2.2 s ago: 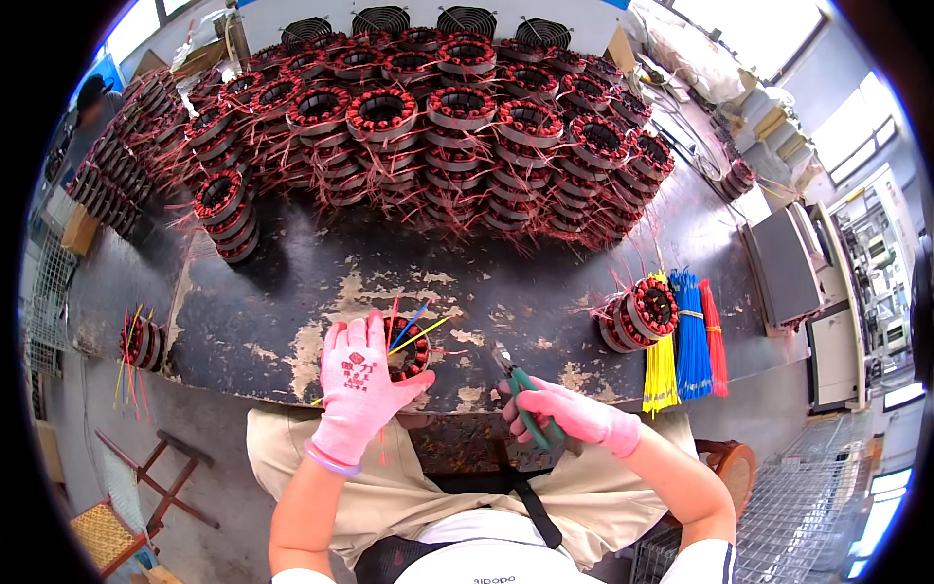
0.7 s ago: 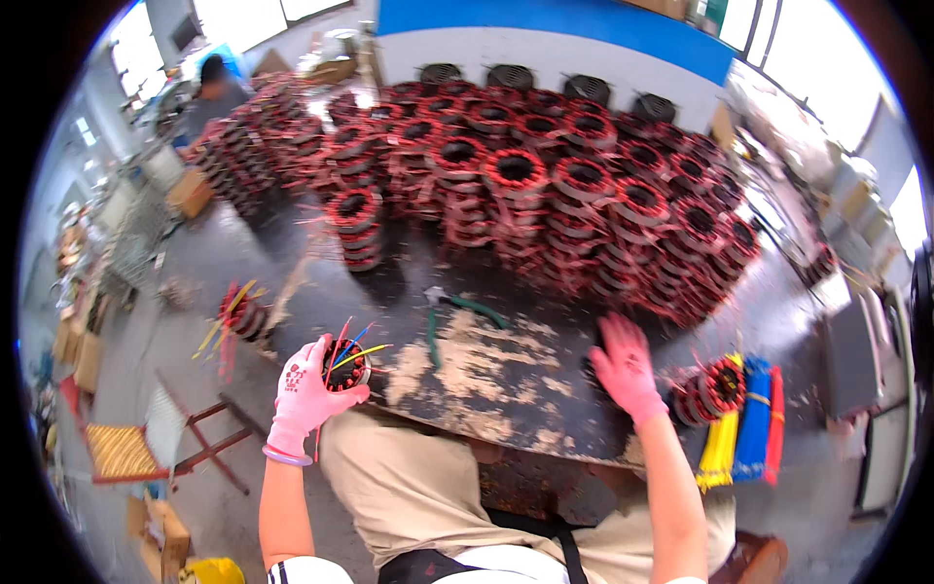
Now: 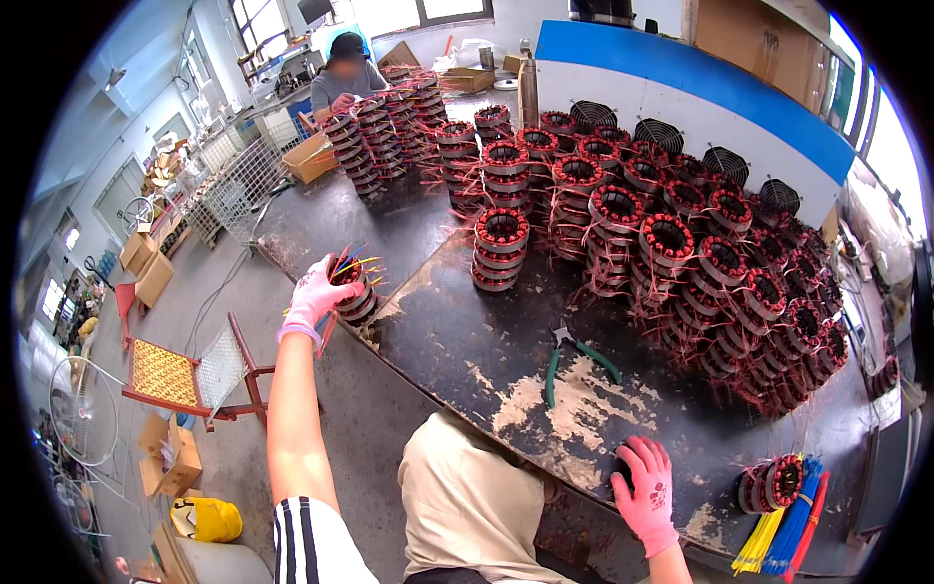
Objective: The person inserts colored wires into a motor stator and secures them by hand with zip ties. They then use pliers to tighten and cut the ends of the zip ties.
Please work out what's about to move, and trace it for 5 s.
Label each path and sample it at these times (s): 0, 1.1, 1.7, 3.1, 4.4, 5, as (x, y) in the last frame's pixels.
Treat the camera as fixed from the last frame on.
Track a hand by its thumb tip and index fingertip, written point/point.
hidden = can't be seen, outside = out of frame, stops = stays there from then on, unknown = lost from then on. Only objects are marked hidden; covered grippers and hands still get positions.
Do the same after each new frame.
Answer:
red-wound motor stator: (784, 480) (784, 480) (784, 480) (746, 497) (638, 482) (638, 482)
yellow wire: hidden hidden hidden hidden (603, 485) (605, 464)
left hand: (360, 287)/(330, 252) (355, 283)/(346, 260) (352, 283)/(337, 259) (627, 539)/(656, 509) (635, 533)/(659, 538) (635, 487)/(656, 477)
right hand: (615, 479)/(623, 451) (611, 479)/(620, 452) (610, 478)/(619, 452) (701, 524)/(719, 517) (652, 562)/(660, 559) (661, 505)/(659, 498)

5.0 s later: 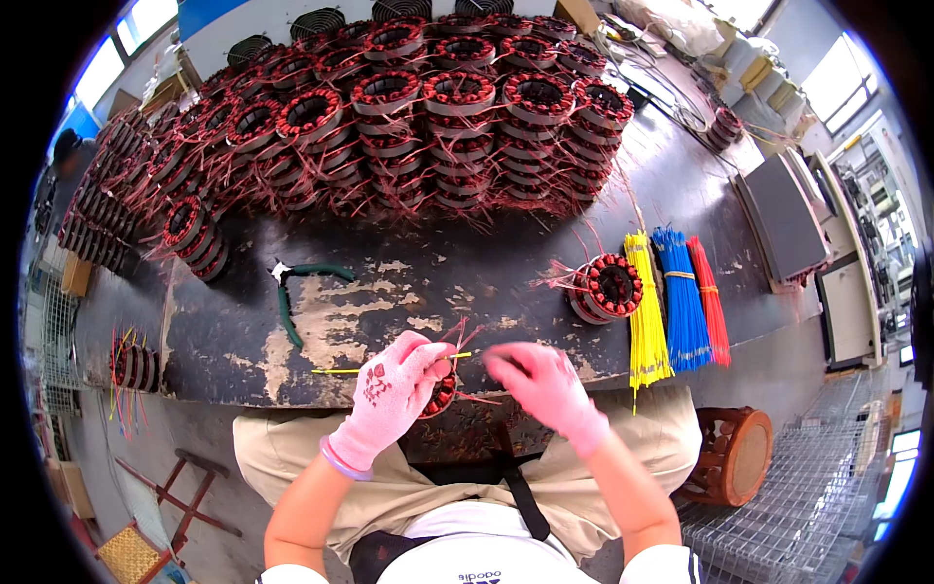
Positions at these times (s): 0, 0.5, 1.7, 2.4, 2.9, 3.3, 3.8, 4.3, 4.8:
yellow wire: (382, 368) (403, 373) (398, 370) stops
left hand: (437, 371)/(450, 349) (461, 374)/(464, 354) (477, 383)/(476, 366) stops
right hand: (489, 370)/(488, 362) (496, 375)/(492, 368) (497, 369)/(501, 346) (491, 377)/(492, 358) (492, 384)/(492, 380) (494, 377)/(500, 377) (491, 386)/(492, 387) (501, 394)/(502, 366) (497, 374)/(502, 360)

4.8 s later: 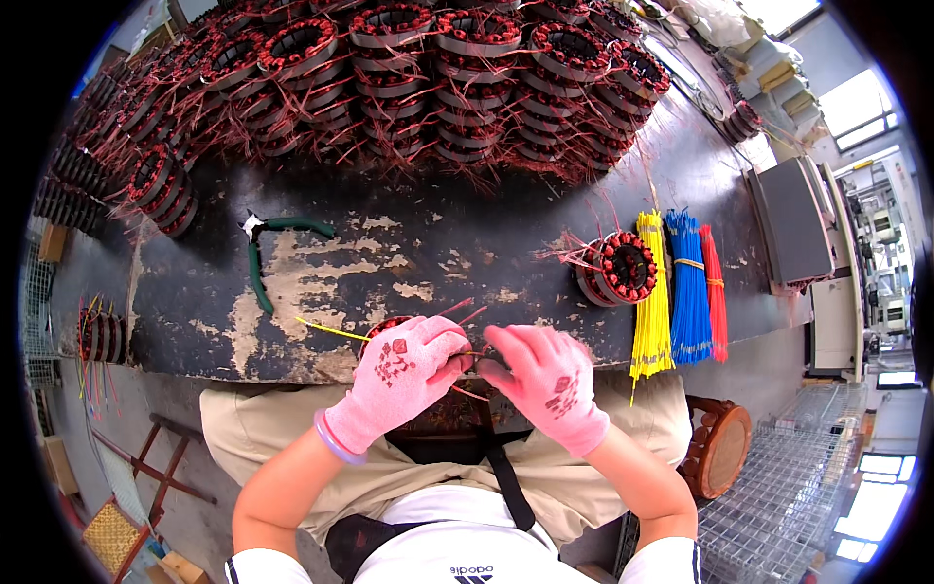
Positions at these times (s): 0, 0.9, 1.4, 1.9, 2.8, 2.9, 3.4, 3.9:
red-wound motor stator: (393, 337) (393, 337) (393, 337) (403, 367) (425, 375) stops
blue wire: hidden hidden hidden hidden (632, 336) (370, 407) (361, 367) (358, 361)
left hand: (460, 364)/(460, 349) (459, 364)/(460, 353) (455, 361)/(457, 346) (419, 316)/(423, 302) (495, 405)/(492, 359) (498, 448)/(522, 446) (431, 335)/(444, 301) (446, 350)/(449, 332)
right hand: (489, 354)/(495, 340) (482, 359)/(488, 356) (487, 374)/(464, 347) (537, 367)/(546, 348) (628, 472)/(642, 482) (531, 495)/(561, 491) (448, 332)/(446, 325) (480, 351)/(480, 336)

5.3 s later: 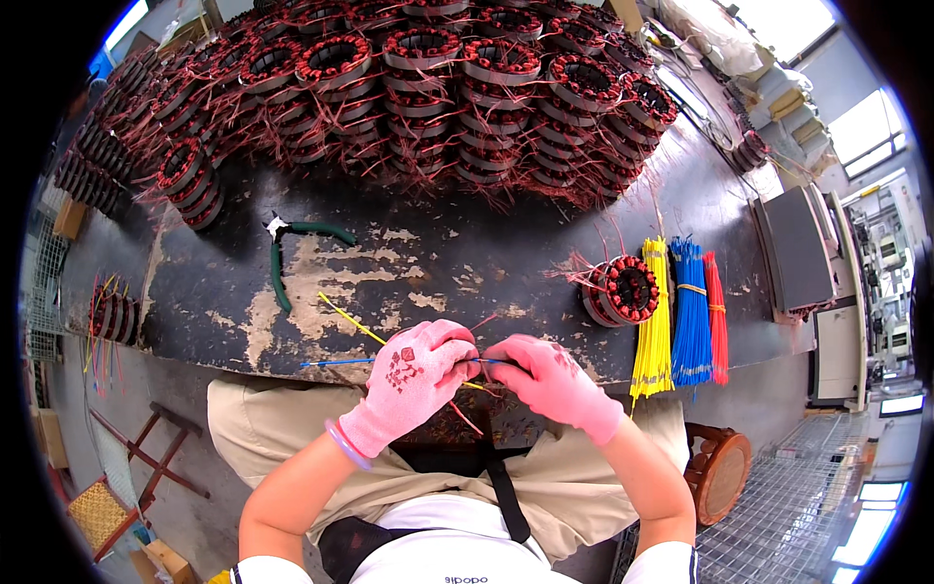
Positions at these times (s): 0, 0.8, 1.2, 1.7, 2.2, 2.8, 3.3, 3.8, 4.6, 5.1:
left hand: (464, 369)/(468, 354) (467, 369)/(469, 355) (469, 370)/(470, 357) (473, 376)/(472, 362) (475, 382)/(475, 369) (467, 379)/(469, 366) (475, 381)/(471, 368) (473, 378)/(476, 365) (473, 379)/(473, 365) (441, 355)/(463, 330)
right hand: (493, 372)/(491, 360) (484, 377)/(477, 373) (485, 370)/(484, 370) (485, 377)/(486, 362) (528, 394)/(531, 386) (526, 397)/(539, 385) (494, 379)/(503, 363) (500, 382)/(502, 374) (500, 388)/(487, 363) (495, 382)/(476, 362)

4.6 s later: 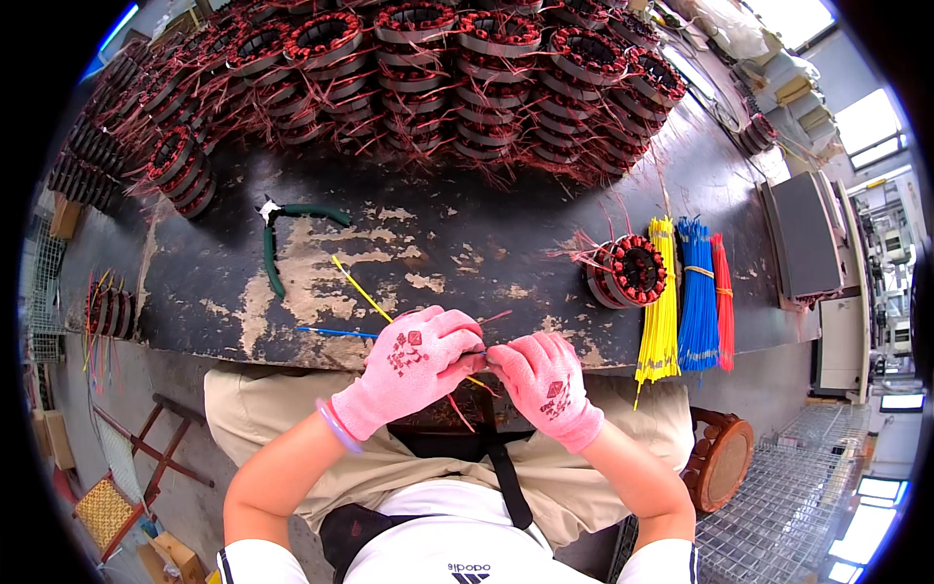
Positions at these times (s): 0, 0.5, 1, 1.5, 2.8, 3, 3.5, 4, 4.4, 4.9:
blue wire: (379, 337) (386, 318) stops
red wire: hidden hidden hidden hidden (744, 330) (739, 320) (367, 334) (374, 322) (371, 310) (378, 326)
left hand: (472, 365)/(472, 350) (439, 339)/(461, 314) (437, 336)/(461, 309) (421, 333)/(442, 308) (430, 334)/(450, 307) (515, 362)/(523, 332) (450, 322)/(457, 299) (454, 331)/(462, 310) (459, 335)/(468, 319) (470, 341)/(473, 325)
right hand: (501, 374)/(486, 348) (496, 367)/(475, 346) (728, 365)/(734, 363) (721, 359)/(716, 367) (767, 383)/(767, 381) (752, 397)/(774, 383) (472, 327)/(474, 323) (487, 345)/(487, 332) (501, 336)/(500, 323) (498, 334)/(495, 323)

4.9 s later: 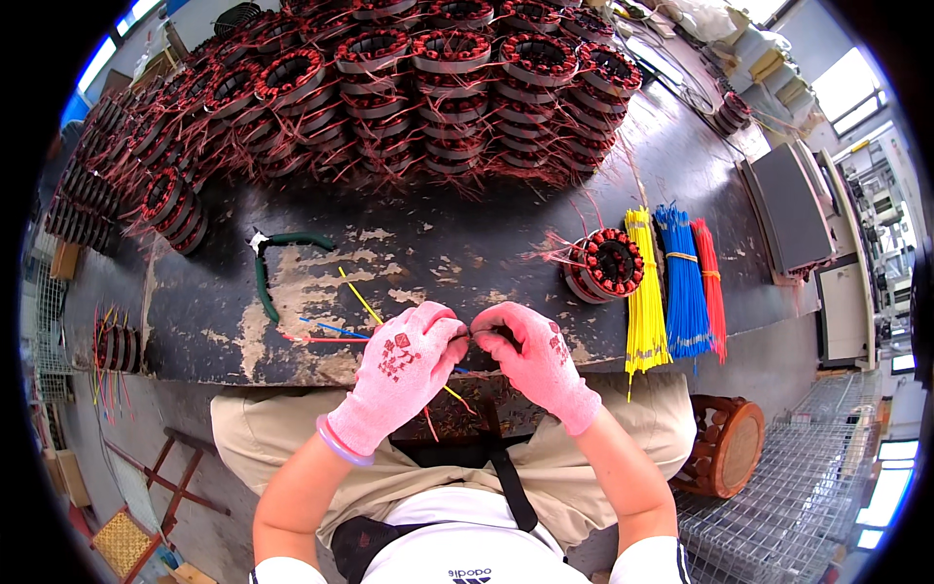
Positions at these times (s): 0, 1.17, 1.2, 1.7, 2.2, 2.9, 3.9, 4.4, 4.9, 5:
left hand: (457, 348)/(458, 333) (464, 355)/(465, 342) (465, 355)/(465, 342) (461, 357)/(467, 346) (466, 362)/(469, 348) (459, 360)/(459, 347) stops
right hand: (483, 339)/(479, 328) (484, 351)/(485, 335) (483, 348)/(484, 335) (482, 361)/(478, 363) (484, 351)/(496, 354) (478, 355)/(476, 340) (483, 360)/(494, 343) (487, 365)/(490, 357) (490, 351)/(494, 352) (499, 360)/(502, 336)

